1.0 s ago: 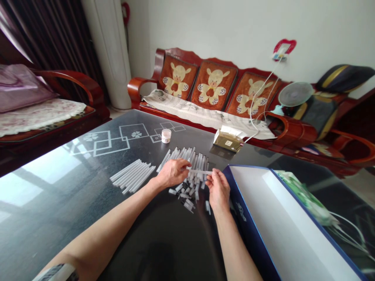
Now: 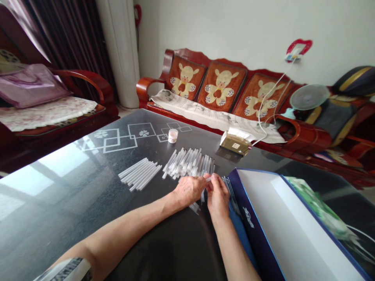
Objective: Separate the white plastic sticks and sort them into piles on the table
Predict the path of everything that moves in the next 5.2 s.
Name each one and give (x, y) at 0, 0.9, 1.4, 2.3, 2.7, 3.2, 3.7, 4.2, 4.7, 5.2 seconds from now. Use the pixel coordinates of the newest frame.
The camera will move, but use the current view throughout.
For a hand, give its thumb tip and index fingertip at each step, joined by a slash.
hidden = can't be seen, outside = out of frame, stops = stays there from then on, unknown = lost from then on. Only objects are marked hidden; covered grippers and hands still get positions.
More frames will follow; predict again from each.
pile of capped white plastic pens: (189, 163) (189, 163) (189, 163) (195, 166) (195, 165) (197, 163) (197, 160) stops
white plastic pen stick: (203, 180) (137, 167) hidden hidden hidden hidden hidden hidden hidden hidden
left hand: (206, 183)/(204, 184) (150, 162)/(147, 168) (156, 166)/(154, 164) (181, 174)/(188, 161) (183, 176)/(190, 160) (187, 178)/(193, 163) (188, 175)/(194, 159) (174, 173)/(178, 155) (168, 179)/(178, 156) (171, 170)/(178, 155)
right hand: (213, 175)/(213, 175) (215, 184)/(213, 180) (217, 190)/(216, 183) (210, 183)/(199, 169) (208, 184)/(201, 167) (201, 183)/(199, 170) (202, 179)/(200, 165) (211, 184)/(211, 166) (207, 187)/(208, 169) (208, 180)/(207, 167)

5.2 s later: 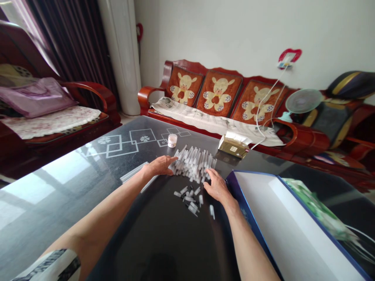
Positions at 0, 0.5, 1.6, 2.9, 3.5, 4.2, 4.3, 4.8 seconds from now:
left hand: (171, 174)/(177, 158) (176, 174)/(179, 158) (183, 167)/(185, 162) (196, 179)/(193, 177) (196, 178)/(195, 177) (195, 179)/(193, 177) stops
right hand: (207, 183)/(206, 170) (194, 180)/(204, 168) (210, 171)/(211, 168) (202, 177)/(200, 178) (200, 176)/(199, 177) stops

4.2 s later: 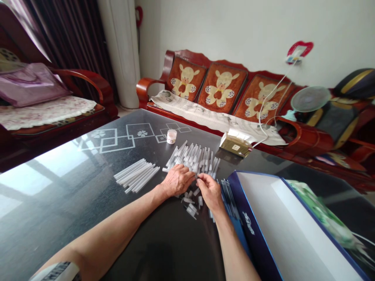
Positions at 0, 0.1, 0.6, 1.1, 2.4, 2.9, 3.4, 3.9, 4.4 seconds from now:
blue box with white interior: (291, 230) (291, 230) (291, 230) (291, 230) (291, 230) (295, 246) (300, 247) (302, 235) (303, 232)
right hand: (198, 179)/(198, 176) (198, 179)/(198, 175) (199, 178)/(198, 177) (199, 177)/(198, 178) (201, 179)/(200, 172) (227, 193)/(226, 193) (232, 188)/(228, 185) (232, 184)/(229, 181) (235, 182)/(231, 178)

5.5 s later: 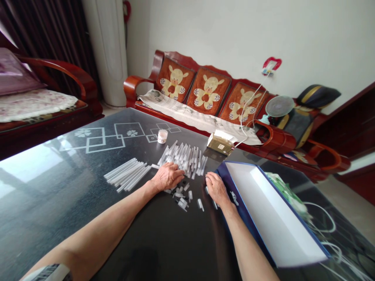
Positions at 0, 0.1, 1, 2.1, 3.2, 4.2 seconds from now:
white plastic pen stick: (167, 171) (167, 171) (167, 171) (177, 174) (181, 181) (161, 166)
left hand: (183, 177)/(183, 174) (183, 177)/(183, 174) (183, 177)/(184, 175) (189, 179)/(190, 175) (191, 182)/(189, 182) (176, 167)/(172, 172)
right hand: (208, 178)/(205, 176) (209, 179)/(205, 177) (212, 189)/(207, 183) (194, 179)/(193, 177) (198, 175)/(196, 177) (201, 180)/(199, 178)

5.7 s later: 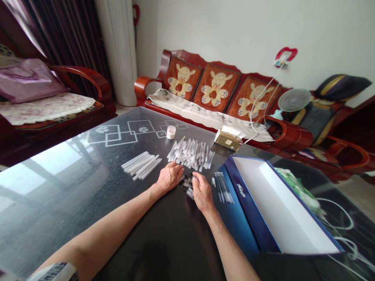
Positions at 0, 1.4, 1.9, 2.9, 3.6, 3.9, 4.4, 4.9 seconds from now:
white plastic pen stick: hidden (214, 158) (192, 172) (174, 171) stops
left hand: (183, 169)/(183, 171) (183, 168)/(183, 170) (184, 165)/(186, 165) (190, 176)/(188, 174) (192, 180)/(194, 175) (192, 178)/(193, 174) stops
right hand: (198, 177)/(195, 172) (211, 163)/(211, 162) (190, 175)/(189, 174) (203, 177)/(199, 174) (198, 177)/(195, 181) (196, 177)/(194, 178) stops

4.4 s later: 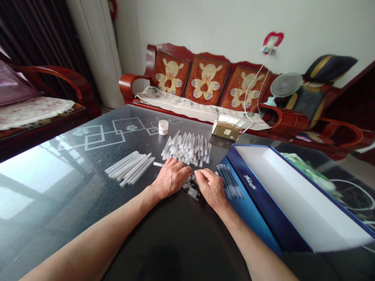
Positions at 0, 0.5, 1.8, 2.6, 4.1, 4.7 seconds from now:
white plastic pen stick: (172, 169) (172, 168) (177, 162) (174, 161) (199, 173) (197, 169)
left hand: (191, 173)/(190, 170) (191, 173)/(190, 170) (193, 167)/(191, 166) (192, 169)/(192, 164) (207, 187)/(219, 185) (196, 170)/(197, 167)
right hand: (198, 172)/(195, 174) (196, 170)/(193, 173) (198, 169)/(197, 167) (198, 171)/(194, 167) (216, 165)/(212, 162) (208, 168)/(210, 169)

